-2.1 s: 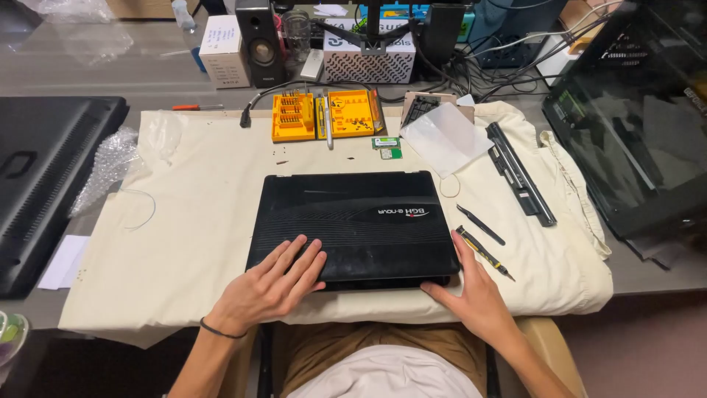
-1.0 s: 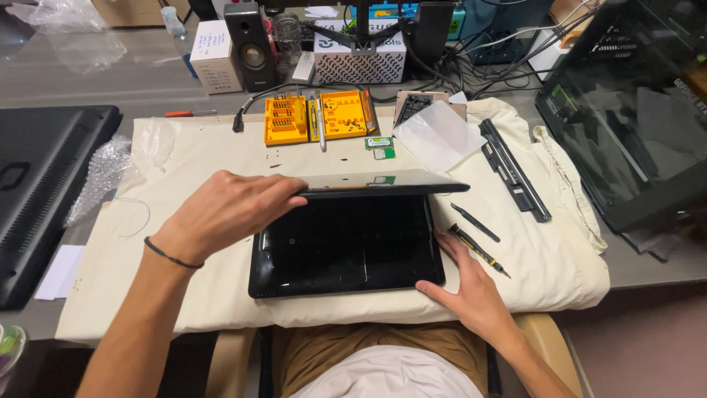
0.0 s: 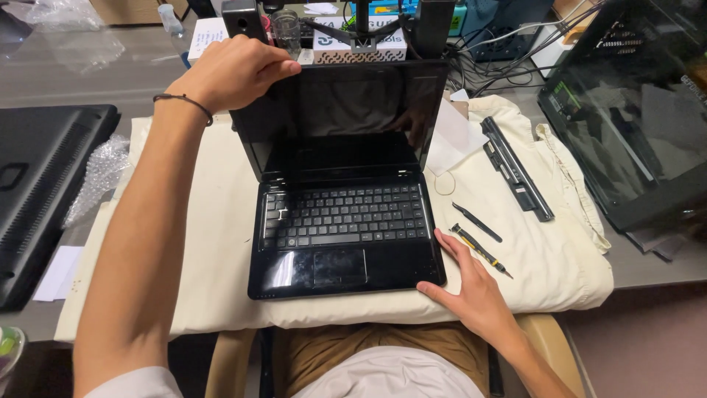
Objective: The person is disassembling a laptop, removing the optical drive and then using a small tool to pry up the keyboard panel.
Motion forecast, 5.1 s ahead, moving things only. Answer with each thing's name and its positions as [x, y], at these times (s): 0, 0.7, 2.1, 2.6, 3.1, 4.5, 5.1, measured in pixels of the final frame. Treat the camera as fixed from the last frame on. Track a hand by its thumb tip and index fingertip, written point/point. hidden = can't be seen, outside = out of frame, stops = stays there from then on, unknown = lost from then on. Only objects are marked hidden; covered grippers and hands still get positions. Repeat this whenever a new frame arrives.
left hand: [295, 65]/[269, 82] [304, 51]/[272, 69] [310, 64]/[291, 75] [258, 83]/[255, 76] [249, 167]/[258, 168] [262, 180]/[261, 172] [259, 180]/[263, 175]
right hand: [421, 286]/[440, 235] [421, 287]/[440, 234] [421, 286]/[440, 233] [420, 288]/[439, 235] [416, 293]/[438, 236] [430, 286]/[447, 254] [432, 284]/[444, 258]

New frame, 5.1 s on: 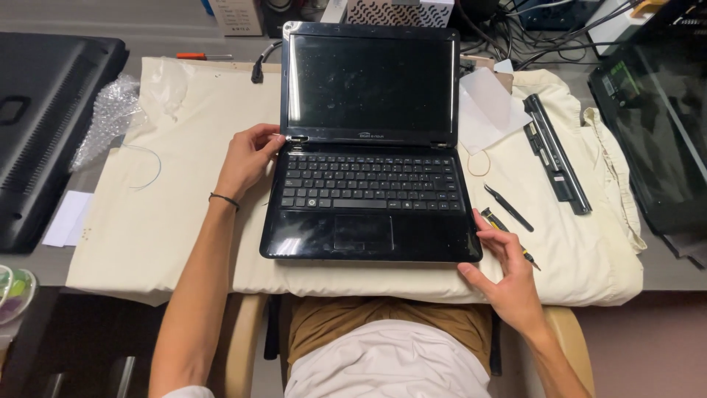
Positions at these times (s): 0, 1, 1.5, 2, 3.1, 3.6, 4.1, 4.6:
black laptop: [369, 150] [369, 152] [370, 149] [371, 149] [374, 166] [375, 197] [378, 204] [376, 183]
left hand: [282, 138]/[286, 132] [281, 140]/[284, 135] [278, 132]/[283, 122] [281, 99]/[281, 85] [287, 140]/[288, 109] [281, 146]/[283, 128] [284, 150]/[284, 137] [275, 142]/[282, 115]
right hand: [461, 267]/[477, 242] [451, 276]/[463, 250] [450, 277]/[462, 247] [474, 201]/[481, 176] [460, 142]/[467, 118] [462, 153]/[464, 140] [478, 148]/[459, 142] [425, 76]/[421, 62]

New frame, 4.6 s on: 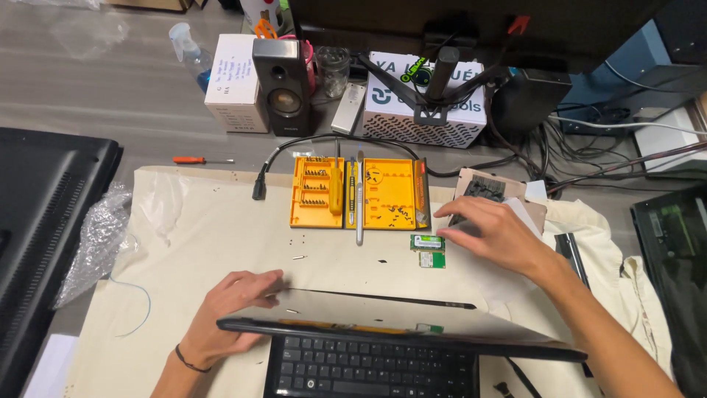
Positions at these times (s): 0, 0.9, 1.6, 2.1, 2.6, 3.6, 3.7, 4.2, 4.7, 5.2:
black laptop: [378, 345] [377, 336] [377, 336] [377, 336] [377, 336] [377, 336] [377, 336] [375, 307] [374, 292] [374, 289]
black and yellow metal-tipped pry tool: [351, 190] [347, 197] [355, 196] [463, 243] outside outside outside outside outside outside
left hand: [266, 319]/[277, 279] [337, 218]/[346, 171] [310, 230]/[313, 194] [248, 253]/[258, 233] [210, 397]/[227, 378] [242, 336]/[239, 306] [232, 363]/[197, 359] [389, 339]/[387, 304] [397, 251]/[399, 207] [392, 235]/[394, 184]
right hand: [441, 236]/[438, 218] [367, 201]/[348, 198] [364, 183]/[365, 176] [474, 248]/[473, 240] outside outside outside outside outside outside

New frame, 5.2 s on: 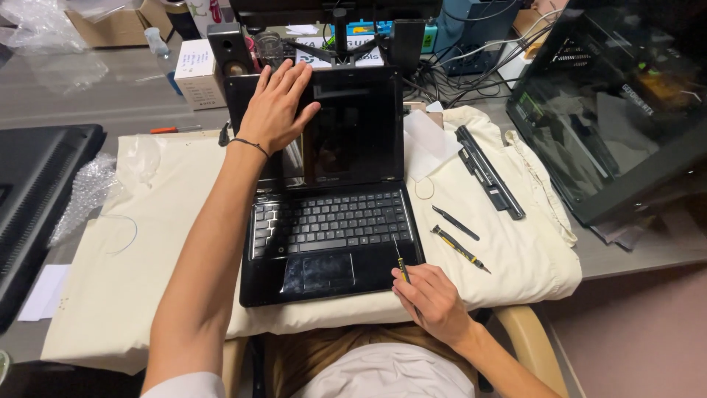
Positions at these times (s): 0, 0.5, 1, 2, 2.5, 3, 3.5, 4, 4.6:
black and yellow metal-tipped pry tool: [405, 276] [405, 275] [407, 275] [427, 276] [472, 315] [446, 285] [460, 276] [470, 239] [434, 219]
left hand: [318, 104]/[311, 67] [320, 107]/[312, 70] [324, 110]/[314, 77] [245, 238]/[243, 222] [299, 304]/[283, 275] [291, 307]/[253, 259] [270, 302]/[250, 264] [253, 278]/[236, 251] [259, 257]/[252, 203]
right hand: [396, 286]/[395, 281] [393, 288]/[395, 281] [394, 287]/[396, 280] [428, 280]/[414, 268] [471, 310]/[466, 316] [439, 277]/[430, 265] [449, 278]/[446, 251] [462, 240]/[451, 247] [407, 229]/[398, 197]

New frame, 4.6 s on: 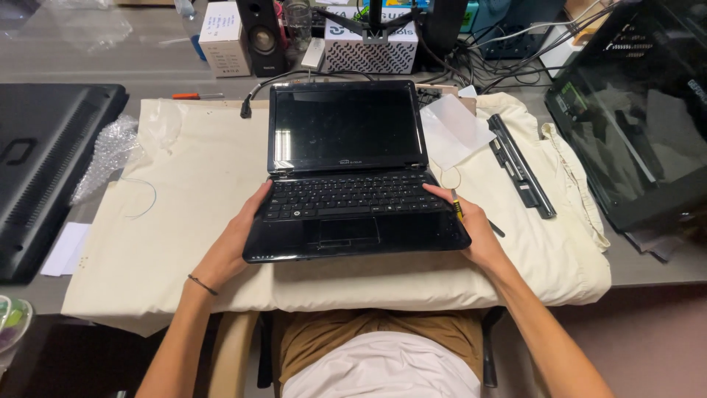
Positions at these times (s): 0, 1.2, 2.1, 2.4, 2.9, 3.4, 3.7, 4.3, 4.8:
black laptop: [350, 177] [347, 244] [347, 236] [348, 230] [348, 210] [347, 205] [348, 207] [336, 205] [313, 202]
black and yellow metal-tipped pry tool: [457, 209] [477, 276] [467, 249] [472, 242] [479, 235] [478, 227] [481, 235] [545, 218] [518, 226]
left hand: [274, 233]/[271, 177] [266, 317]/[260, 256] [259, 279]/[259, 250] [246, 264]/[257, 249] [245, 242]/[254, 249] [243, 241]/[241, 256] [252, 245]/[249, 247] [229, 254]/[215, 235] [274, 243]/[246, 230]
right hand: [428, 217]/[421, 183] [454, 281]/[443, 244] [463, 250]/[448, 238] [466, 248]/[450, 234] [448, 230]/[451, 230] [449, 225]/[456, 234] [448, 234]/[451, 226] [557, 194]/[536, 212] [497, 229]/[517, 219]

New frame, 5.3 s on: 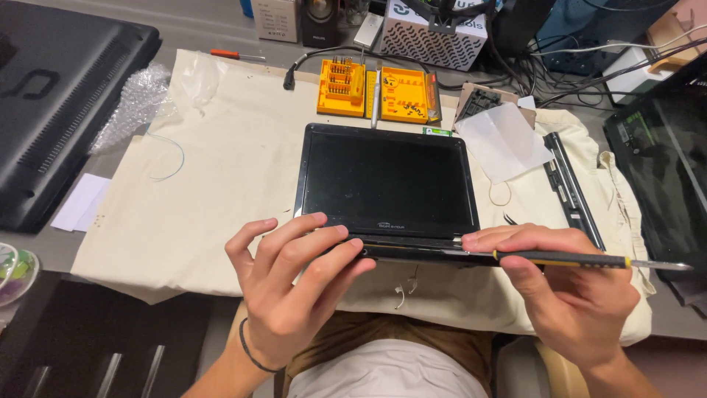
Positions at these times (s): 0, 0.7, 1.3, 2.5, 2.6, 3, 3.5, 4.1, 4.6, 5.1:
black laptop: [389, 205] [389, 201] [394, 203] [402, 200] [402, 200] [408, 201] [410, 203] [418, 204] [434, 205] [431, 206]
black and yellow metal-tipped pry tool: [566, 260] [546, 306] [528, 318] [569, 273] [576, 276] [594, 281] [589, 238] [633, 282] [595, 292] [618, 284]
left hand: [370, 252]/[357, 247] [408, 257]/[388, 245] [409, 261]/[389, 248] [415, 249]/[428, 252] [416, 253]/[431, 254] [411, 251]/[433, 254] [415, 251]/[430, 254] [454, 256]/[471, 256] stops
right hand: [509, 256]/[492, 248] [489, 282]/[489, 267] [477, 293]/[474, 275] [510, 268]/[510, 250] [516, 269]/[512, 251] [531, 272]/[530, 257] [536, 251]/[520, 243] [572, 278]/[564, 269] [539, 279]/[536, 266] [556, 275]/[561, 260]

